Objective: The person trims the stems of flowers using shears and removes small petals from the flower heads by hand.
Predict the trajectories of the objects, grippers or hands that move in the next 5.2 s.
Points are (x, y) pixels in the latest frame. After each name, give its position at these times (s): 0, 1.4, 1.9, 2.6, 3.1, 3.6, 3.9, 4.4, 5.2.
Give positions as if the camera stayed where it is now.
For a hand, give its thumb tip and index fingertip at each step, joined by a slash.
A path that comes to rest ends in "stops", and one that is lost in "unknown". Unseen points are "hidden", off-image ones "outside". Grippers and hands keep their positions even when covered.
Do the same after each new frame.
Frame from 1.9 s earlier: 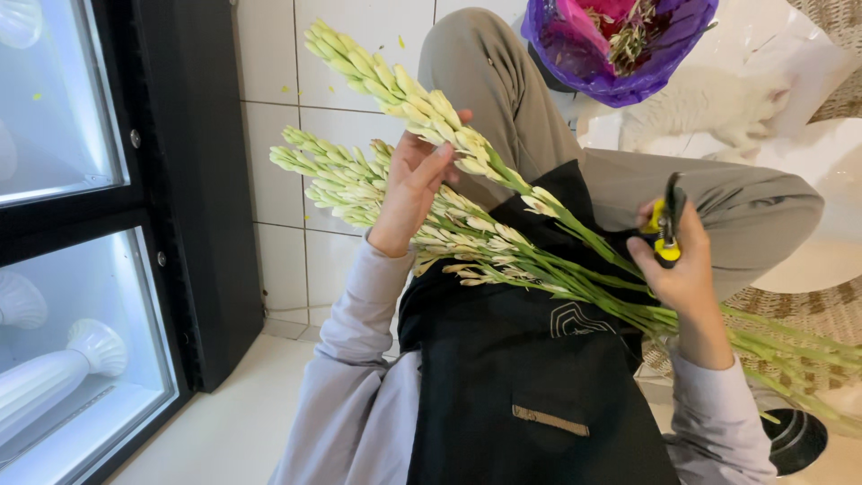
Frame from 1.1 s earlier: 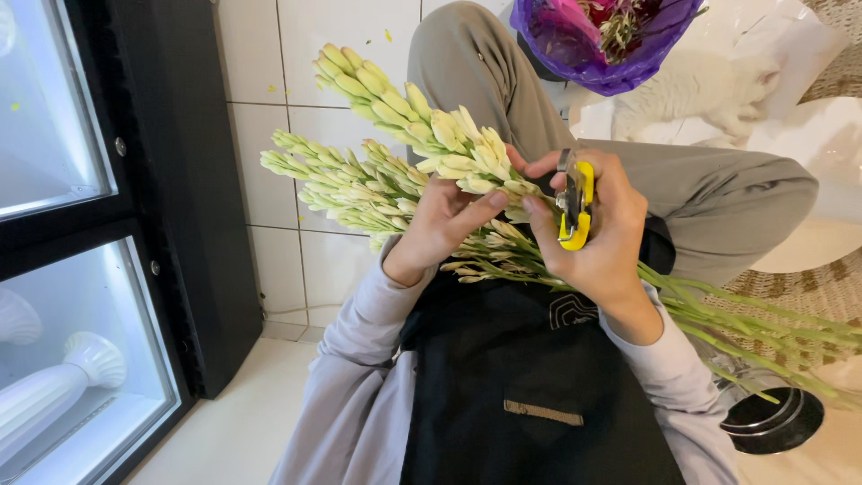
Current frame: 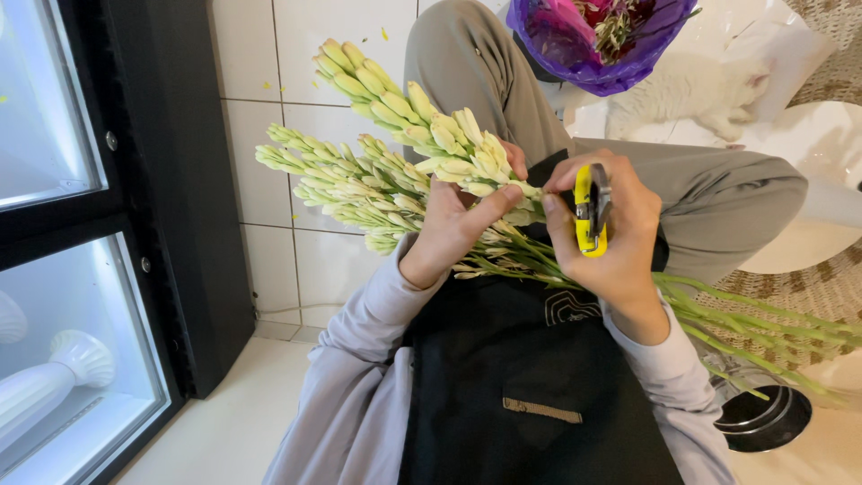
yellow-handled pruning shears: (593, 209) (561, 191) (578, 204) (746, 137) (713, 85) (568, 188) (586, 182) (608, 208) (588, 210)
single tuberose flower stem: (485, 167) (495, 148) (505, 152) (490, 148) (505, 145) (508, 138) (517, 146) (516, 149) (510, 152)
left hand: (524, 190)/(517, 164) (508, 169)/(515, 155) (530, 178)/(517, 119) (494, 165)/(502, 133) (501, 166)/(500, 122) (527, 185)/(483, 172) (533, 183)/(485, 173) (517, 170)/(510, 132) (549, 183)/(505, 126)
right hand: (545, 190)/(561, 190) (527, 179)/(547, 153) (535, 176)/(553, 178) (667, 126)/(691, 123) (653, 89)/(672, 73) (580, 209)/(573, 165) (569, 187)/(576, 163) (585, 210)/(581, 193) (571, 216)/(567, 197)

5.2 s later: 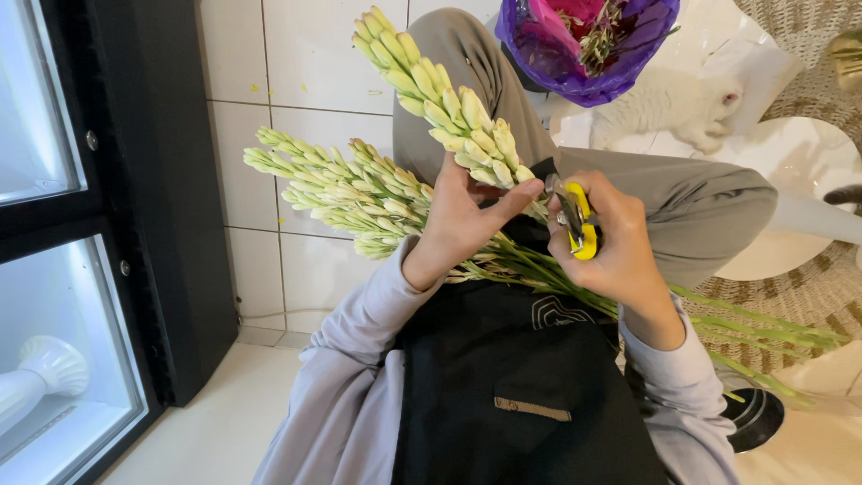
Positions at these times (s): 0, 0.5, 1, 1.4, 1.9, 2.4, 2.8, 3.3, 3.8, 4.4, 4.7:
yellow-handled pruning shears: (574, 218) (599, 229) (589, 236) (600, 250) (755, 49) (648, 198) (576, 241) (603, 227) (598, 206) (630, 197) (639, 239)
single tuberose flower stem: (498, 162) (500, 165) (500, 168) (507, 169) (492, 180) (491, 199) (495, 204) (507, 195) stops
left hand: (536, 192)/(493, 136) (534, 191)/(494, 133) (532, 192)/(495, 137) (534, 190)/(502, 139) (495, 202)/(513, 171) (494, 233)/(519, 178) (505, 237)/(522, 180) (517, 222)/(533, 199) (518, 226)/(537, 201) (520, 229)/(538, 189) (515, 235)/(536, 179)
right hand: (557, 224)/(553, 205) (552, 217)/(575, 196) (547, 212)/(565, 217) (565, 231)/(576, 234) (723, 51)/(740, 23) (589, 179)/(609, 172) (526, 210)/(550, 208) (560, 190)/(572, 192) (539, 196)/(570, 182) (570, 184)/(591, 176) (575, 210)/(602, 197)

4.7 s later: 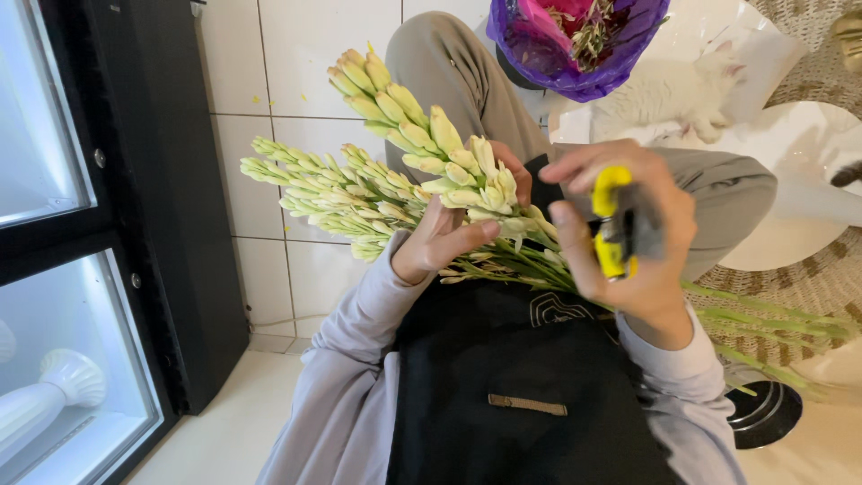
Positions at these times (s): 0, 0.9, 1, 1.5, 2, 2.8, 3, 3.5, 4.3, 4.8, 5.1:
yellow-handled pruning shears: (618, 224) (583, 233) (629, 193) (583, 169) (577, 187) (590, 199) (581, 214) (621, 223) (627, 158) (548, 220) (544, 199)
single tuberose flower stem: (488, 189) (488, 178) (487, 176) (497, 161) (497, 155) (496, 158) (492, 159) (494, 158) (479, 169) stops
left hand: (498, 226)/(518, 169) (503, 198)/(514, 167) (501, 199)/(510, 163) (521, 182)/(524, 171) (529, 181)/(520, 177) (516, 179)/(520, 179) (520, 172)/(514, 180) (503, 153)/(526, 171) (506, 188)/(509, 173) (514, 195)/(522, 179) (515, 203)/(517, 197)
right hand: (554, 197)/(580, 183) (542, 207)/(553, 213) (576, 171)/(593, 170) (540, 147)/(560, 131) (535, 146)/(553, 152) (529, 178)/(553, 170) (525, 190)/(543, 187) (553, 215)/(571, 207) (554, 149)/(572, 138) (523, 215)/(523, 181) (540, 209)/(509, 175)

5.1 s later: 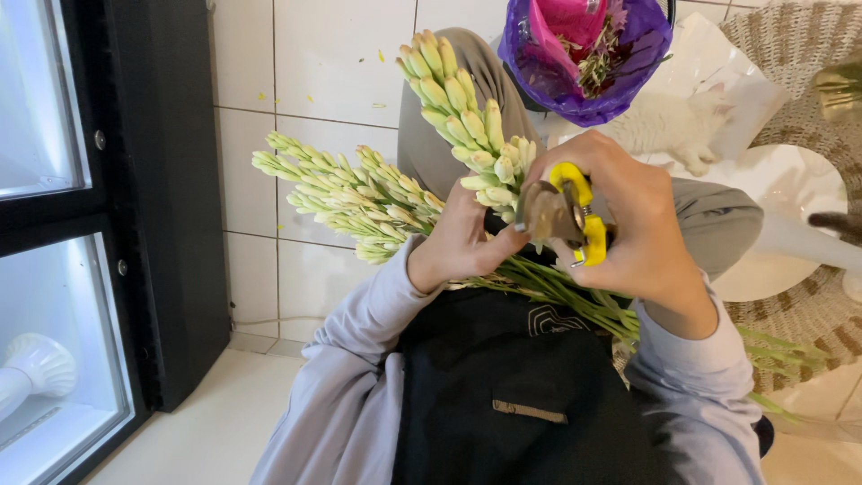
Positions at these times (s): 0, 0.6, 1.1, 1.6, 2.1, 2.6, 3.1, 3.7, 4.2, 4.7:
yellow-handled pruning shears: (568, 213) (591, 242) (577, 251) (753, 51) (634, 229) (591, 236) (619, 254) (757, 65) (586, 241) (568, 254)
single tuberose flower stem: (506, 181) (511, 182) (488, 184) (496, 189) (510, 203) (506, 208) (501, 204) (512, 195) stops
left hand: (537, 216)/(537, 210) (538, 211)/(537, 197) (512, 168)/(517, 167) (499, 200)/(506, 177) (517, 231)/(535, 168) (540, 250)/(537, 175) (526, 231)/(523, 182) (531, 229)/(534, 168) (544, 229)/(551, 199) (549, 235)/(549, 208)
right hand: (562, 222)/(538, 188) (555, 212)/(557, 211) (542, 231)/(541, 232) (706, 60)/(718, 44) (570, 203)/(589, 193) (543, 222)/(555, 212) (554, 247)/(573, 238) (702, 66)/(726, 58) (542, 223)/(556, 209) (538, 243)/(552, 224)

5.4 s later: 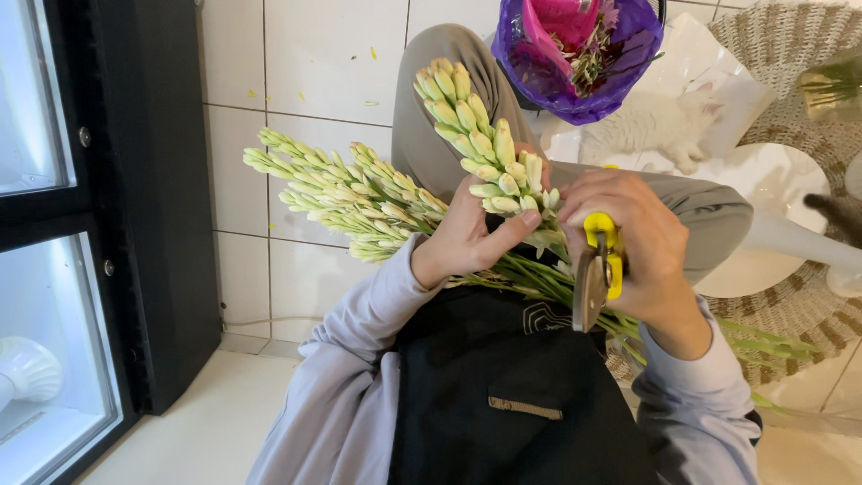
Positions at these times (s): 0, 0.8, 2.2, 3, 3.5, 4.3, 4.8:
yellow-handled pruning shears: (598, 263) (751, 185) (564, 235) (765, 60) (555, 178) (512, 168) (503, 171)
single tuberose flower stem: (520, 191) (510, 184) (518, 182) (527, 176) (519, 134) (515, 122) (498, 120)
left hand: (541, 210)/(543, 189) (535, 184)/(530, 178) (548, 221)/(550, 186) (527, 194)/(534, 120) (542, 189)/(522, 146) (563, 185)/(557, 153) (517, 163)/(511, 143)
right hand: (566, 218)/(574, 222) (673, 152)/(702, 152) (567, 242)/(549, 215) (720, 56)/(740, 38) (537, 186)/(558, 155) (535, 187)/(554, 136) (531, 182)/(545, 135)

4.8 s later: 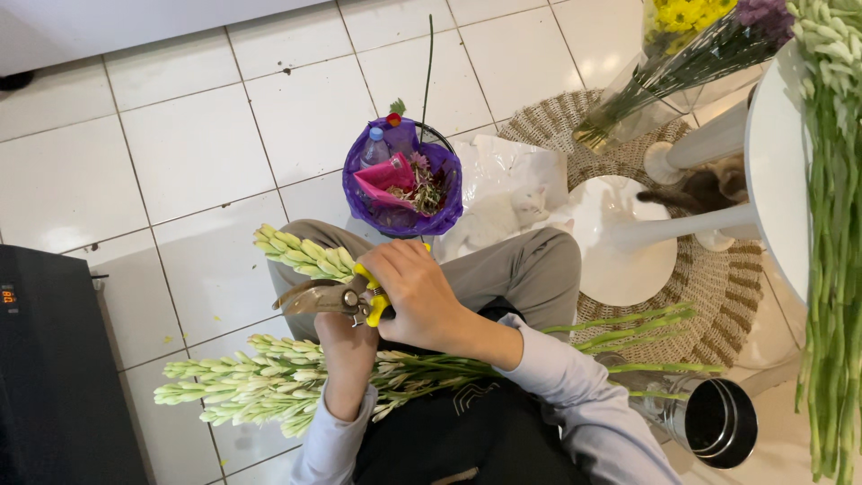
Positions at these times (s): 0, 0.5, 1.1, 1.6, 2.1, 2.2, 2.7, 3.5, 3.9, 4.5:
yellow-handled pruning shears: (350, 298) (414, 260) (425, 285) (435, 179) (380, 295) (384, 294) (417, 302) (481, 251) (548, 267) (434, 312)
single tuberose flower stem: (339, 267) (378, 275) (380, 287) (373, 293) (346, 289) (348, 286) (369, 291) (388, 285) (401, 283) (368, 296)
left hand: (377, 286)/(366, 275) (390, 287)/(345, 248) (369, 284)/(353, 265) (356, 281)/(356, 277) (358, 286)/(354, 291) (360, 282)/(353, 289) (355, 274)/(346, 288) (361, 289)/(348, 245) (389, 298)/(349, 250) (361, 291)/(292, 286)
right hand: (378, 295)/(360, 264) (393, 277)/(385, 266) (401, 297)/(396, 288) (419, 195)/(412, 178) (372, 297)/(369, 280) (383, 292)/(370, 279) (398, 304)/(394, 299) (456, 266)/(457, 252) (506, 276)/(522, 271) (430, 321)/(438, 303)

